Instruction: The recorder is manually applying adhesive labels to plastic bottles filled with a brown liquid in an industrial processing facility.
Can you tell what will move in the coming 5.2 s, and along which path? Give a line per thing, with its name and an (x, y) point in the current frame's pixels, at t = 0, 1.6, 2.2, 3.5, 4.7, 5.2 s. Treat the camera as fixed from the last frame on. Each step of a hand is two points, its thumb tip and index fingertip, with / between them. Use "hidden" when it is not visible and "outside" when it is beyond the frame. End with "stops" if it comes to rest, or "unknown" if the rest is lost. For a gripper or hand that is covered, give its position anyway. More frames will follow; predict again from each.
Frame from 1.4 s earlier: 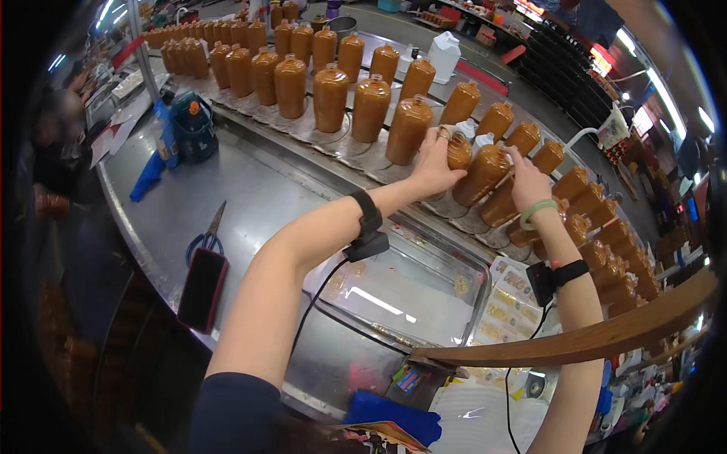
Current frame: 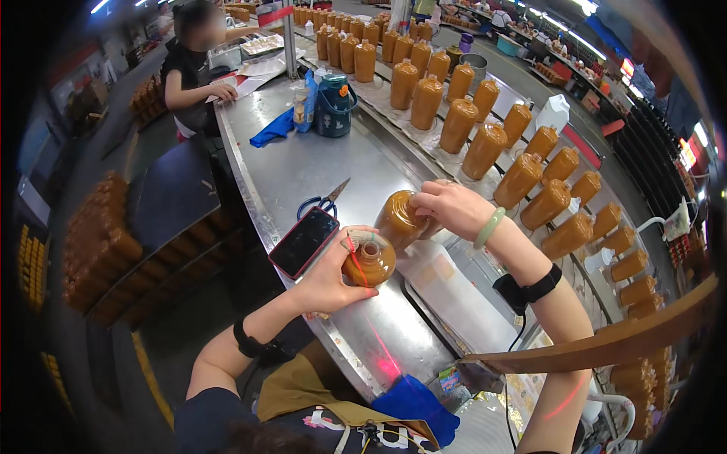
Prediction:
brown glossy bottle: (429, 226) (439, 205) stops
brown glossy bottle: hidden (551, 220) (593, 370) (447, 411) (443, 405) (443, 406)
translucent white cover sheet: (488, 429) (488, 429) (488, 429) (488, 429) (488, 429) (467, 453)
left hand: (374, 294)/(379, 243) (386, 262)/(369, 227) (395, 254)/(378, 223) (467, 400)/(462, 382) (399, 424)/(431, 386) (398, 425)/(430, 386)
right hand: (421, 214)/(420, 209) (559, 221)/(577, 198) (599, 369)/(629, 348) (462, 416)/(481, 395) (487, 412)/(493, 402) (482, 410)/(483, 413)

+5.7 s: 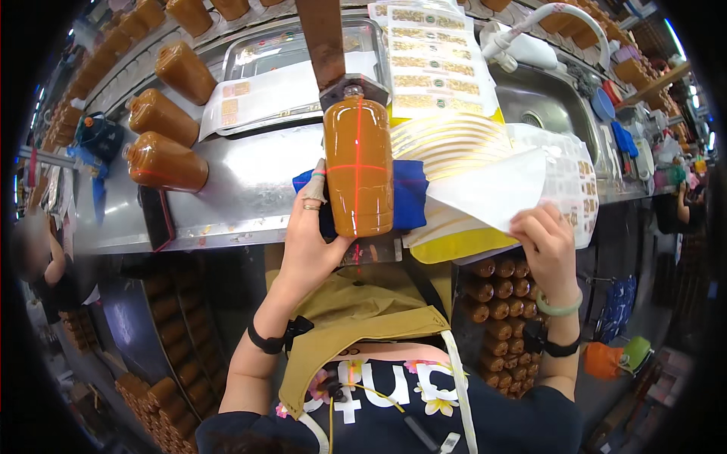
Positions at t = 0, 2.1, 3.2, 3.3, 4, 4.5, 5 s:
brown glossy bottle: (359, 167) (372, 160) (365, 167) stops
thin gold decal strip: hidden hidden hidden hidden hidden (432, 215) (368, 230)
dark green scraper card: hidden hidden hidden hidden hidden (479, 231) (425, 237)
left hand: (353, 227)/(321, 164) (379, 215)/(351, 167) (358, 224)/(327, 166) (363, 221)/(336, 166) (385, 220)/(335, 159) (368, 225)/(330, 167) (356, 240)/(329, 179)
right hand: (515, 231)/(522, 232) (604, 206)/(606, 200) (422, 122)/(425, 119) (428, 117)/(434, 119) (567, 128)/(563, 127) (449, 221)/(452, 223) (389, 234)/(394, 236)

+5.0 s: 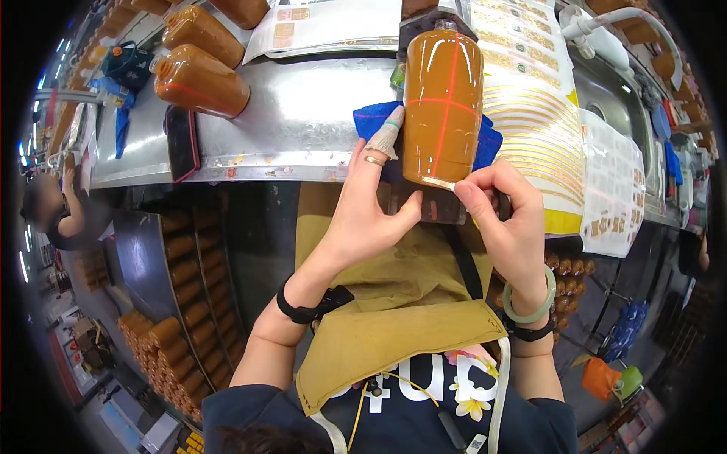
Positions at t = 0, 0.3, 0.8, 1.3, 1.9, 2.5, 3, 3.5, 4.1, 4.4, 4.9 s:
thin gold decal strip: (438, 183) (444, 185) (443, 186) (442, 186) (442, 186) (458, 186) (459, 185) (454, 186) (446, 187) (454, 186) (448, 186)
dark green scraper card: (501, 204) (501, 204) (502, 203) (500, 203) (500, 200) (513, 197) stops
left hand: (419, 193)/(399, 117) (425, 180)/(400, 118) (424, 179)/(398, 119) (424, 178)/(398, 119) (421, 180)/(411, 182) (423, 190)/(431, 177) (426, 180)/(444, 174) (422, 180)/(432, 174) (407, 176)/(401, 177) (420, 182)/(427, 179) (409, 179)/(416, 170)
right hand: (462, 192)/(466, 195) (462, 190)/(469, 194) (462, 189)/(471, 193) (460, 188)/(469, 195) (461, 188)/(471, 191) (476, 190)/(480, 191) stops

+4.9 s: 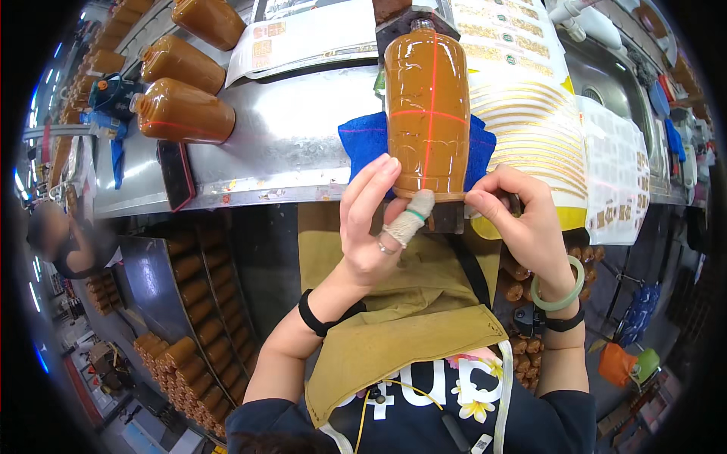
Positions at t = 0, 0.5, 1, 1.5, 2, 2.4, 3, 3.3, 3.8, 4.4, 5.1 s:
thin gold decal strip: (442, 196) (435, 199) (438, 198) (446, 197) (432, 198) (435, 197) (433, 197) (428, 197) (427, 197) stops
dark green scraper card: (512, 204) (511, 207) (510, 206) (514, 203) (509, 202) (503, 201) (515, 189) (492, 195) (490, 196) (496, 195) (502, 194)
left hand: (401, 192)/(406, 184) (398, 190)/(398, 186) (412, 182)/(412, 174) (411, 194)/(431, 195) (397, 188)/(397, 181) (412, 185)/(416, 197) (412, 187)/(419, 194) (403, 186)/(402, 190) (399, 187)/(400, 189) (425, 203)/(402, 171) (424, 192)/(390, 139)
right hand: (473, 199)/(476, 200) (473, 205)/(474, 205) (472, 202)/(474, 199) (474, 200)/(477, 198) (465, 199)/(470, 198) (458, 197)/(469, 196) (474, 175)/(482, 171) (445, 190)/(464, 180) (446, 190)/(461, 182) (480, 180)/(465, 180) (492, 179)/(501, 163)

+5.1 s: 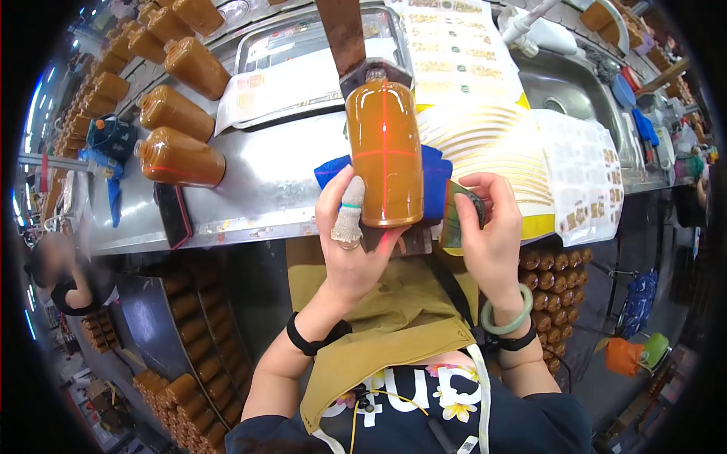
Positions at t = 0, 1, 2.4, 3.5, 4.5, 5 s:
gold patterned label with green emblem: hidden (459, 76) (416, 173) (398, 193) stops
dark green scraper card: (460, 212) hidden (484, 131) (462, 187) stops
left hand: (393, 220)/(356, 177) (383, 220)/(349, 165) (387, 225)/(359, 151) (355, 190)/(351, 160) (363, 193)/(350, 161) (362, 192)/(349, 161)
right hand: (450, 201)/(456, 185) (503, 66)/(505, 73) (413, 138)/(447, 149) (430, 187)/(433, 190) stops

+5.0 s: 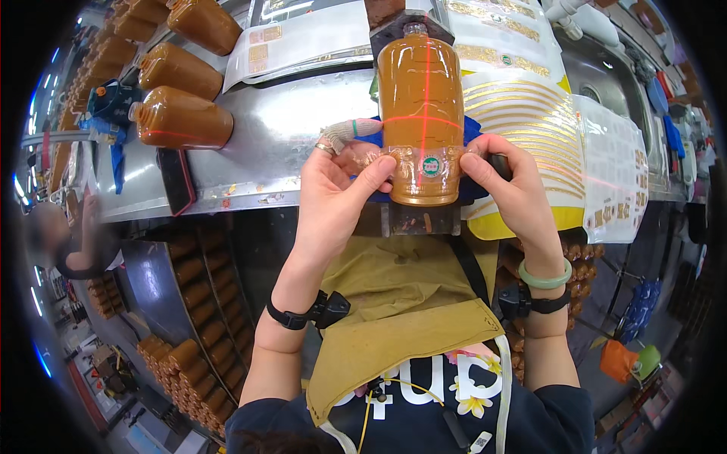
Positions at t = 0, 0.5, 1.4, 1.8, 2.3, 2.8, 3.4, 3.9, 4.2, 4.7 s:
brown glossy bottle: (421, 118) (421, 118) (421, 118) (424, 120) (430, 118) (442, 117) (421, 119) stops
gold patterned label with green emblem: (428, 166) (429, 167) (431, 166) (433, 167) (441, 166) (458, 154) (423, 161) (425, 163) (431, 166) (422, 164)
dark green scraper card: (499, 166) (499, 167) (516, 167) (506, 156) hidden hidden hidden hidden (479, 183) (495, 152)
left hand: (389, 161)/(376, 125) (393, 162)/(377, 125) (396, 165)/(378, 125) (387, 164)/(376, 129) (435, 219)/(388, 147) (434, 205)/(398, 142) (421, 200)/(378, 130) (424, 199)/(397, 143) (432, 206)/(426, 158) (421, 192)/(377, 123)
right hand: (463, 161)/(464, 164) (463, 162)/(465, 165) (504, 139)/(506, 119) (515, 143)/(508, 121) (432, 191)/(472, 116) (459, 186)/(481, 111) (463, 161)/(475, 120) (447, 162)/(458, 121) (482, 152)/(477, 123) (498, 138)/(493, 111)

